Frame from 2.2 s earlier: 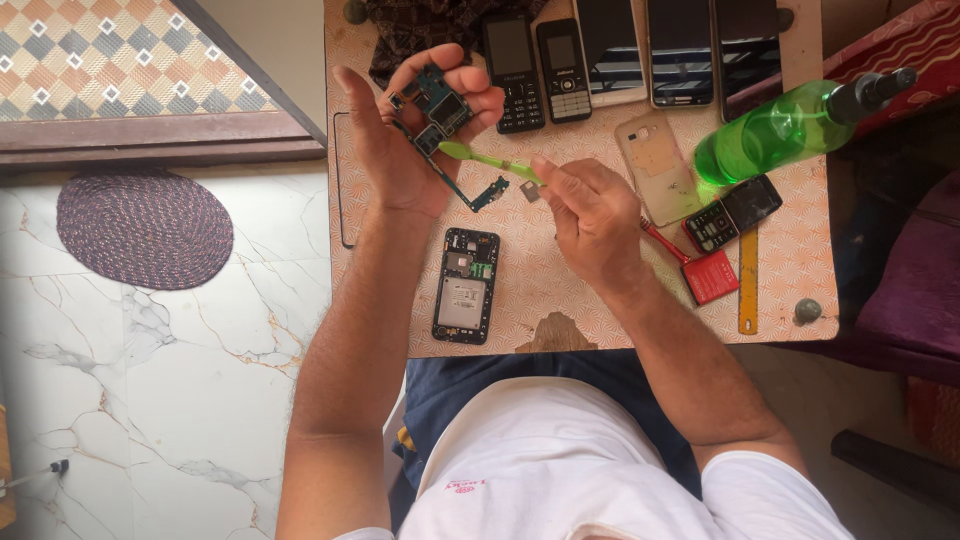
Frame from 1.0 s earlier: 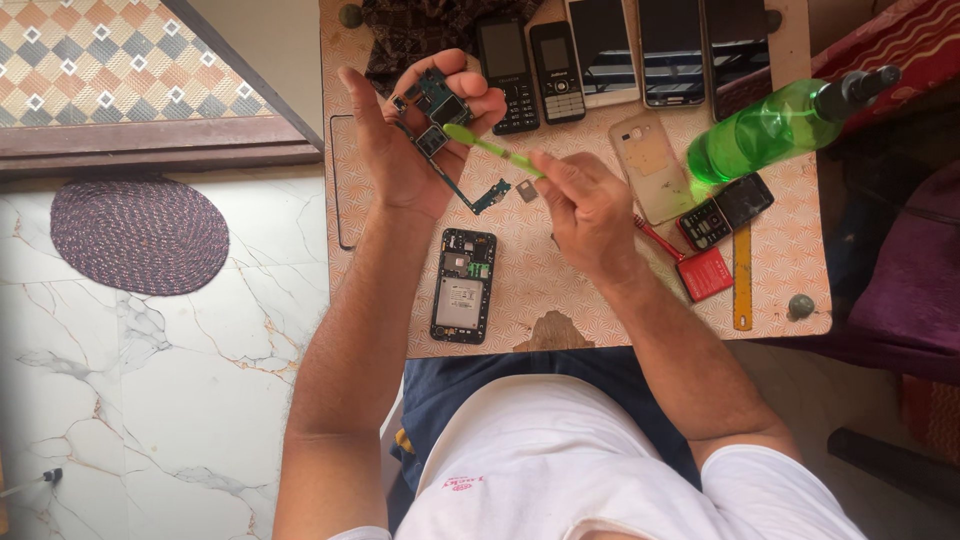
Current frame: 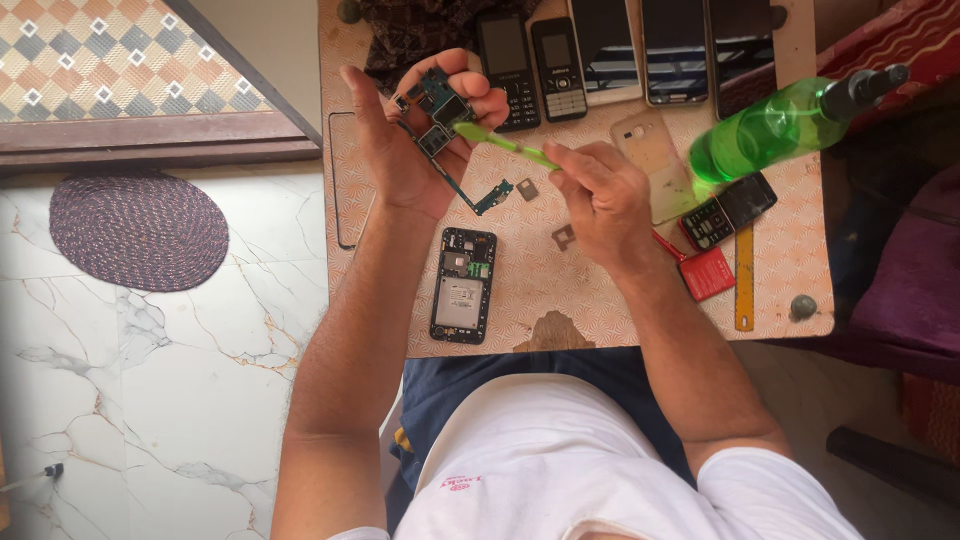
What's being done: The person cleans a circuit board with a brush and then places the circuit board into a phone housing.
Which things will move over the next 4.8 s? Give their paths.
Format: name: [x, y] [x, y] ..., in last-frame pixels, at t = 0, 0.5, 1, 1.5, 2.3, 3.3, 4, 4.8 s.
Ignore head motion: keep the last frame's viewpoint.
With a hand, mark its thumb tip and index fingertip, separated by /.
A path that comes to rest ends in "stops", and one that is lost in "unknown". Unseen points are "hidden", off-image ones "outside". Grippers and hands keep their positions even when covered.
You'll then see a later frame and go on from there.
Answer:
phone circuit board: [438, 118] [441, 120] [442, 122] [441, 122] [447, 125] [454, 130] [471, 135] [463, 135]
green toothbrush: [525, 153] [519, 151] [518, 153] [510, 158] [518, 146] [489, 176] [499, 152] [517, 133]
left hand: [341, 75]/[457, 54] [346, 77]/[459, 57] [347, 79]/[464, 60] [348, 80]/[461, 59] [361, 84]/[472, 68] [348, 97]/[475, 64] [388, 100]/[502, 68] [364, 88]/[489, 69]
right hand: [550, 171]/[546, 144] [545, 175]/[542, 146] [544, 175]/[541, 148] [540, 179]/[536, 148] [539, 178]/[538, 146] [514, 203]/[508, 171] [520, 188]/[521, 153] [545, 174]/[549, 140]

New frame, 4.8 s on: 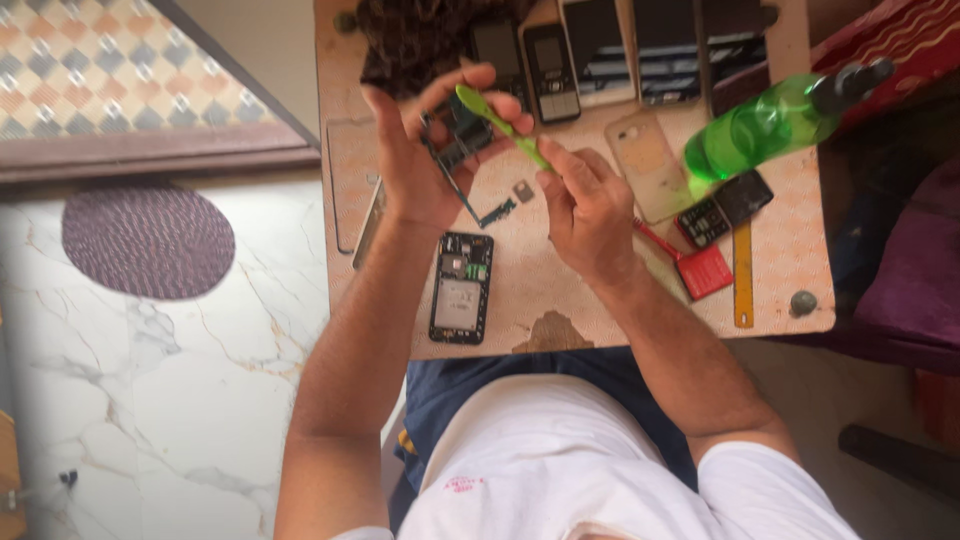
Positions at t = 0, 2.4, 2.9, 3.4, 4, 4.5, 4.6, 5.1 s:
phone circuit board: [459, 138] [464, 153] [473, 147] [472, 145] [503, 170] stops
green toothbrush: [513, 135] [547, 253] stops
metal shield with square cutout: hidden [557, 231] [551, 229] [551, 206] [552, 171] [522, 186] stops
left hand: [361, 94]/[484, 73] [416, 101]/[489, 111] [387, 76]/[513, 84] [389, 74]/[510, 96] [463, 81]/[531, 145] [478, 94]/[516, 151] [479, 97]/[516, 148] [487, 96]/[519, 150]
right hand: [542, 175]/[545, 141] [569, 237]/[561, 221] [555, 231]/[551, 227] [576, 225]/[573, 221] [563, 181]/[565, 156] [533, 184]/[531, 172] stops

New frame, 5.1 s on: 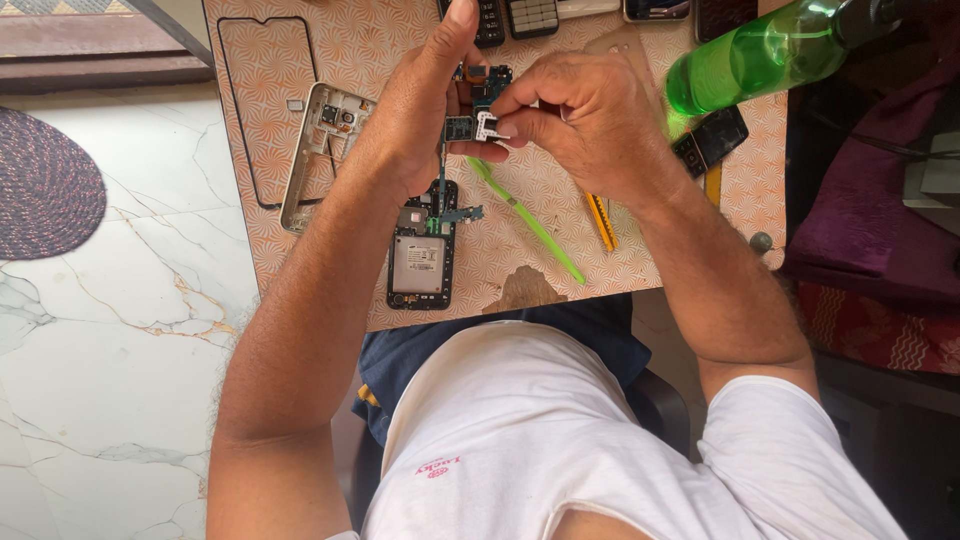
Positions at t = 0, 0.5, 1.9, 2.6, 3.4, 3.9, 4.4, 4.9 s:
phone circuit board: [470, 116] [474, 113] [502, 92] [503, 84] stops
metal shield with square cutout: [489, 126] [494, 118] [517, 105] [515, 103] stops
left hand: outside/[485, 76] [486, 61]/[502, 74] [488, 110]/[523, 76] [500, 112]/[523, 81] [503, 110]/[519, 77] [504, 106]/[517, 83] [501, 100]/[516, 67] [508, 103]/[519, 70]
right hand: [500, 126]/[500, 111] [503, 113]/[508, 101] [534, 91]/[568, 71] [533, 90]/[567, 70] [527, 91]/[563, 73] [518, 88]/[560, 72] [529, 116]/[564, 65] [524, 102]/[552, 41]

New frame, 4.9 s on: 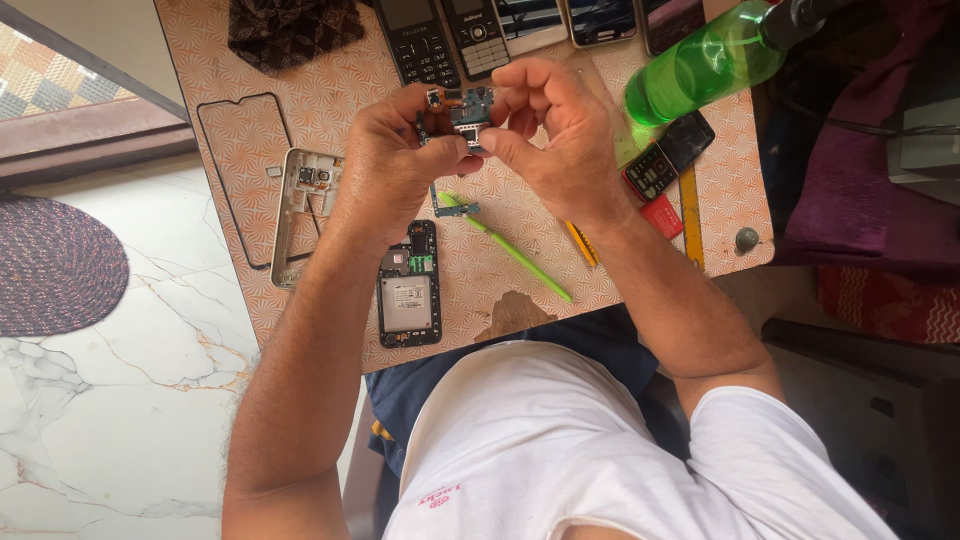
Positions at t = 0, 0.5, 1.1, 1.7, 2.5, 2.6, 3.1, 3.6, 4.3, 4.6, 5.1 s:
phone circuit board: [463, 123] [466, 125] [468, 127] [475, 125] [474, 120] [475, 115] [481, 123] [487, 130] [486, 136] [485, 136] [478, 112]
metal shield with square cutout: [470, 137] [473, 143] [480, 149] [486, 143] [484, 133] [486, 129] hidden hidden hidden hidden [486, 122]
left hand: [465, 141]/[472, 110] [470, 139]/[468, 117] [467, 141]/[449, 79] [470, 150]/[451, 70] [467, 147]/[454, 82] [466, 146]/[454, 84] [483, 144]/[479, 129] [494, 150]/[488, 132] [492, 152]/[490, 143] [487, 155]/[489, 141] [473, 145]/[471, 112]
right hand: [483, 137]/[499, 79] [485, 136]/[493, 75] [485, 143]/[490, 81] [499, 138]/[508, 75] [495, 147]/[494, 101] [494, 147]/[493, 115] [495, 145]/[504, 124] [502, 147]/[512, 134] [501, 151]/[512, 141] [501, 151]/[513, 143] [502, 142]/[499, 112]

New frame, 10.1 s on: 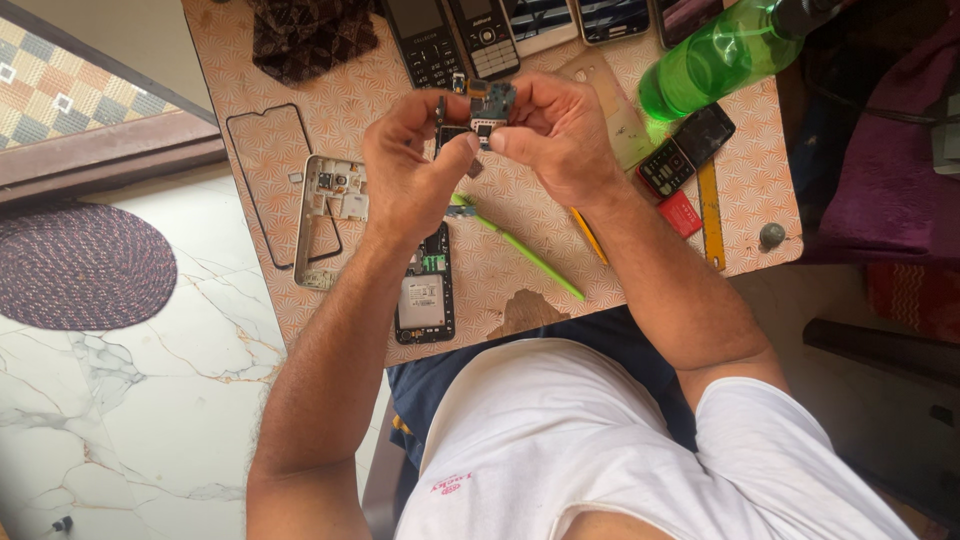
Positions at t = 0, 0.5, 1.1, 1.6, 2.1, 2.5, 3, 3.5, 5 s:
phone circuit board: [478, 116] [412, 109] [417, 131] [424, 120] [423, 116] [423, 110] [439, 116] [467, 132] [466, 111]
metal shield with square cutout: [486, 131] [426, 117] [429, 125] [442, 123] [435, 121] [433, 116] [452, 116] [479, 135] hidden
small metal shield plate: [474, 168] [474, 168] [480, 151] [486, 133] [474, 146] [482, 123] [478, 132] [489, 113] [467, 130]
left hand: [468, 139]/[466, 109] [399, 97]/[433, 83] [385, 114]/[441, 100] [424, 121]/[439, 101] [458, 135]/[442, 91] [434, 130]/[437, 96] [421, 117]/[444, 93] [452, 119]/[470, 111] [456, 157]/[466, 87]
right hand: [495, 139]/[493, 112] [491, 135]/[499, 126] [486, 179]/[492, 167] [493, 159]/[502, 132] [482, 153]/[494, 126] [494, 137]/[485, 96] [488, 141]/[487, 122] [494, 118]/[497, 99] [481, 129]/[483, 116]

